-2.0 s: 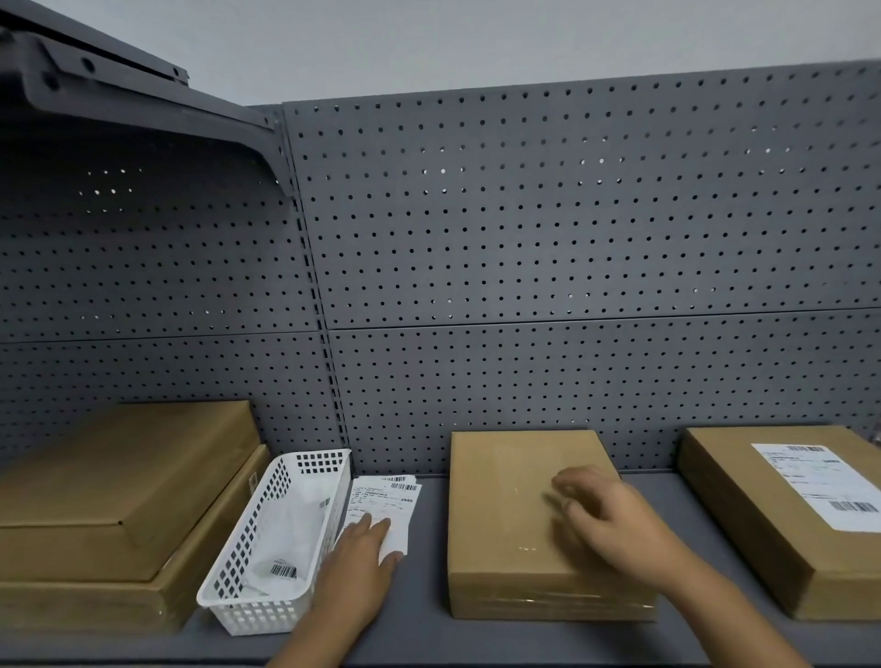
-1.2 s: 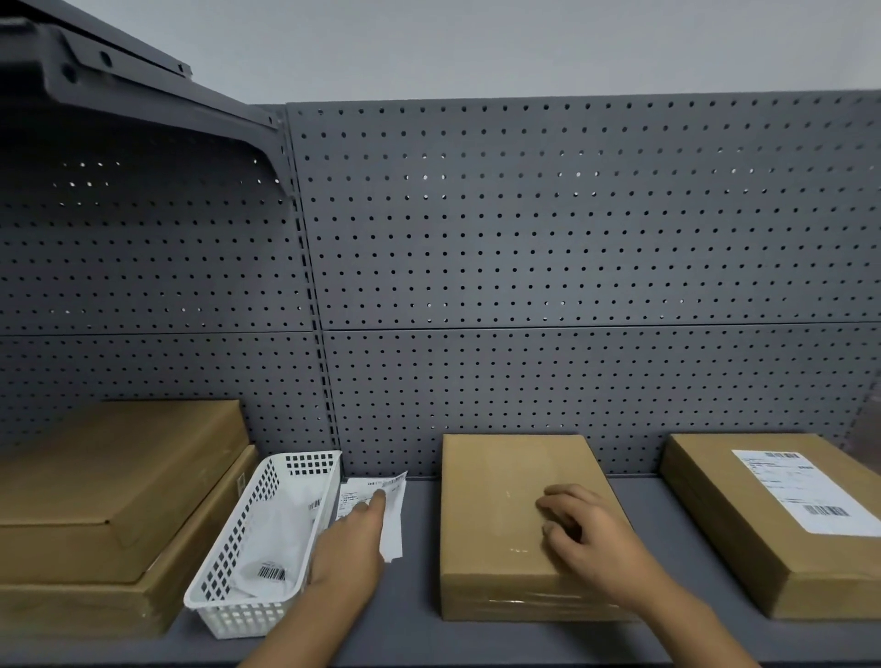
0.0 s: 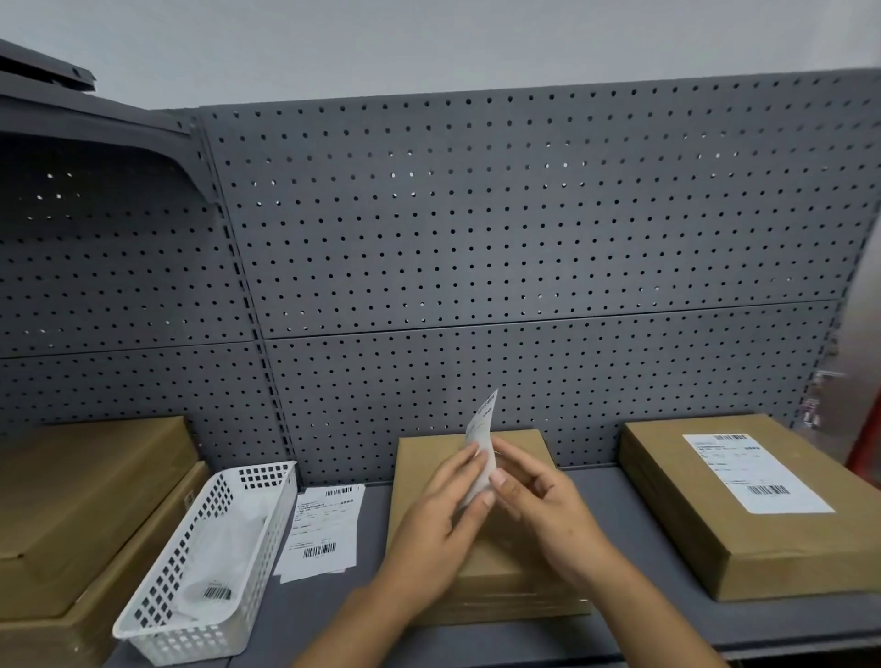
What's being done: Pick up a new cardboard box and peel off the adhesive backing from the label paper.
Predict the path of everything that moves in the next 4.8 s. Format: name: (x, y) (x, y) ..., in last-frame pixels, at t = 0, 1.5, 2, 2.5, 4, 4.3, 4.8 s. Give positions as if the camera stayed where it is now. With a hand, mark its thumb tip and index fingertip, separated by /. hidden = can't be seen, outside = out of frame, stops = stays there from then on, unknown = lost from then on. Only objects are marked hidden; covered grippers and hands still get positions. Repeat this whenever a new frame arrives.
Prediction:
white shipping label: (480, 443) (488, 474) (489, 473) (482, 469) (474, 472) (490, 468) (480, 472)
left hand: (490, 490)/(489, 449) (479, 502)/(484, 458) (482, 501)/(487, 456) (477, 497)/(481, 454) stops
right hand: (495, 482)/(488, 445) (482, 496)/(483, 450) (491, 489)/(483, 450) (485, 487)/(476, 446) (477, 481)/(476, 443) (473, 482)/(472, 446) (468, 485)/(459, 465)

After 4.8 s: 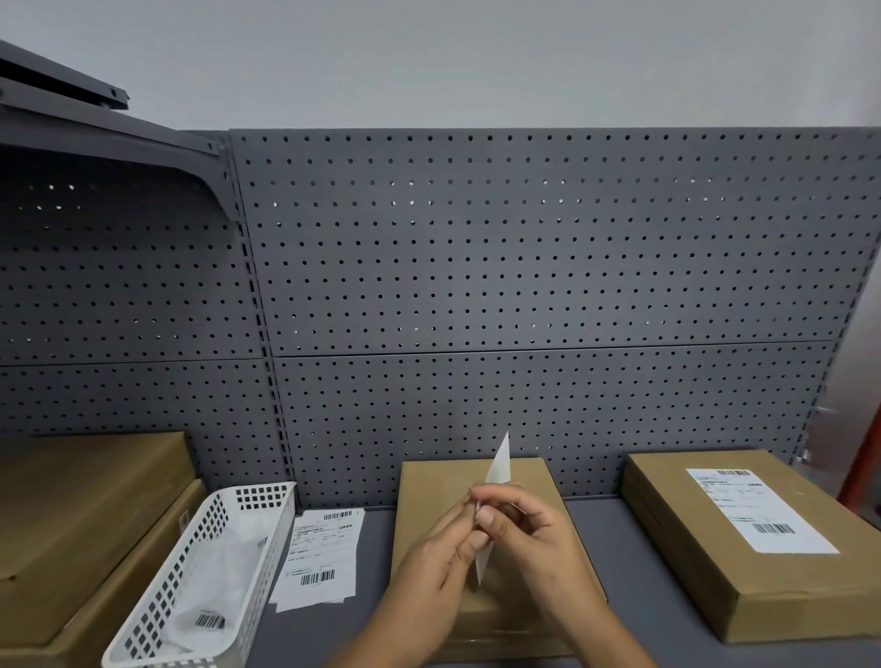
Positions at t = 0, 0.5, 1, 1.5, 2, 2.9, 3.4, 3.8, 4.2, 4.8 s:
white shipping label: (493, 503) (495, 501) (498, 512) (486, 520) (476, 514) (440, 498) (373, 487) (272, 491) (148, 484) outside
white label backing sheet: hidden hidden hidden (500, 517) (501, 517) (534, 503) (568, 494) (486, 485) (330, 477) (212, 566)
left hand: (483, 526)/(497, 487) (482, 527)/(505, 491) (478, 520)/(498, 498) (452, 505)/(464, 516) (451, 494)/(465, 501) (405, 490)/(419, 493) (337, 491)/(356, 479) (234, 507)/(263, 499) (100, 516)/(137, 500) outside
right hand: (480, 515)/(472, 495) (480, 516)/(471, 494) (480, 514)/(482, 494) (492, 521)/(490, 505) (497, 489)/(495, 485) (543, 498)/(554, 511) (579, 491)/(567, 485) (492, 495)/(477, 473) (326, 492)/(315, 467) (189, 576)/(197, 581)

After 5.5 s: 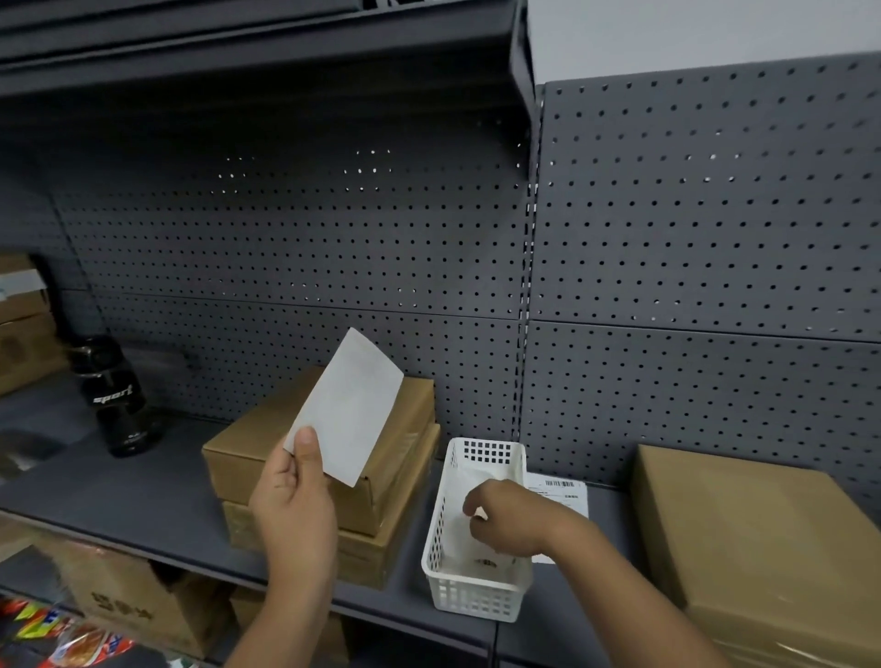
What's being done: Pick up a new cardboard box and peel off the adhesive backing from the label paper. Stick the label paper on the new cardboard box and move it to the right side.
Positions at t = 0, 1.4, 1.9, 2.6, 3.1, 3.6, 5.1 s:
white shipping label: (347, 406) outside outside outside outside outside outside
left hand: (301, 430)/(323, 420) (831, 609)/(818, 521) (807, 531)/(802, 502) (796, 546)/(770, 507) (791, 570)/(755, 515) (789, 563)/(756, 521) (748, 486)/(705, 470)
right hand: (479, 516)/(476, 514) (810, 508)/(797, 507) outside (845, 574)/(851, 469) (837, 582)/(859, 475) (801, 560)/(825, 470) (779, 484)/(819, 507)

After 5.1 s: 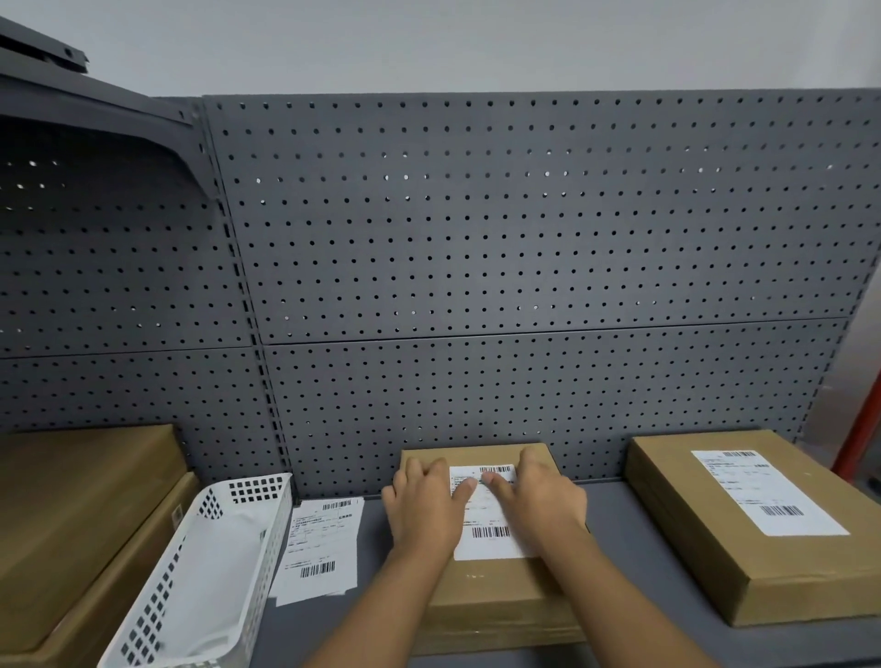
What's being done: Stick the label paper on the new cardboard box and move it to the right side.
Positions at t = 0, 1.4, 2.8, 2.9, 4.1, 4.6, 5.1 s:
white shipping label: (490, 512) (763, 430) stops
left hand: (470, 472)/(447, 464) (444, 514)/(409, 469) (572, 504)/(546, 457) (611, 504)/(589, 456) (762, 469)/(692, 440) (743, 456)/(686, 434) (617, 519)/(583, 476)
right hand: (491, 465)/(523, 477) (547, 509)/(556, 473) (764, 489)/(767, 469) (813, 485)/(800, 463) outside outside (771, 508)/(747, 487)

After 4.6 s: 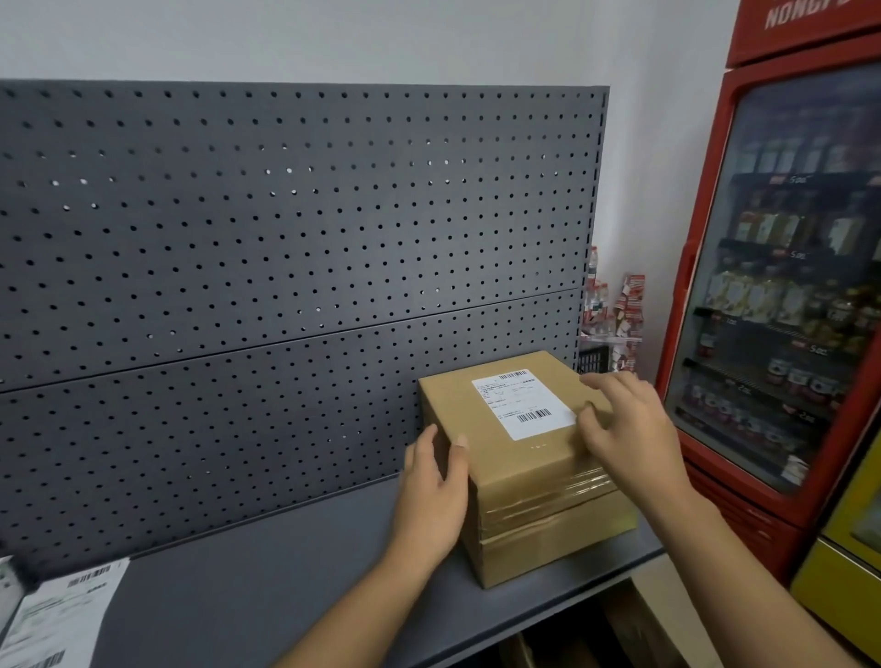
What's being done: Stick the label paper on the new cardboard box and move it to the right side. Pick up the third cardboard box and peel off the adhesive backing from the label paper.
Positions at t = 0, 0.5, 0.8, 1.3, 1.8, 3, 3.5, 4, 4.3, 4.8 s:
left hand: (461, 434)/(433, 419) (316, 531)/(308, 488) (194, 608)/(197, 558) outside outside outside outside outside outside outside
right hand: (587, 408)/(584, 383) (453, 485)/(449, 466) (343, 542)/(344, 506) (151, 621)/(160, 580) outside outside outside outside outside outside

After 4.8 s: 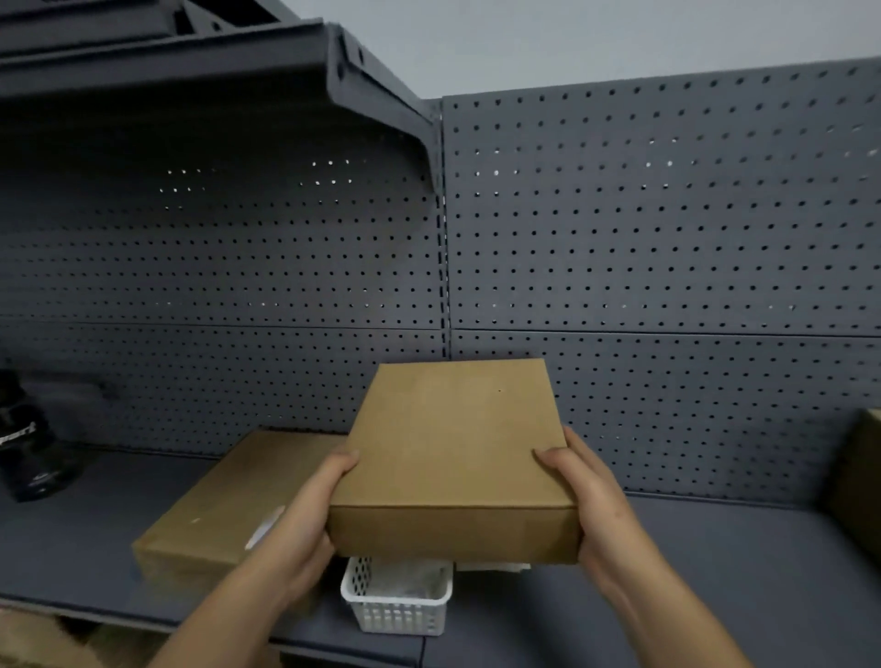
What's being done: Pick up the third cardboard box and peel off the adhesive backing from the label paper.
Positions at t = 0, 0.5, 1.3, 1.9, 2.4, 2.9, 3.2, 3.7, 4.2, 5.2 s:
plain cardboard box: (454, 455) (618, 485) (699, 547) (710, 555) stops
white shipping label: (497, 523) (497, 523) (497, 523) (497, 523) (497, 523) (497, 523) (497, 523) (503, 523) (621, 480) (664, 494)
left hand: (359, 450)/(379, 449) (531, 479)/(538, 462) (624, 540)/(605, 519) (621, 550)/(627, 525) (580, 540)/(570, 512) (526, 558)/(514, 526) (523, 559)/(511, 525) (514, 555)/(511, 508) (608, 495)/(624, 463) (686, 513)/(687, 478)
right hand: (539, 447)/(537, 425) (740, 493)/(734, 458) (836, 566)/(806, 540) (840, 571)/(804, 542) (785, 542)/(768, 511) (716, 539)/(696, 510) (716, 542)/(698, 523) (714, 542)/(699, 523) (768, 525)/(740, 501) (694, 501)/(682, 478)

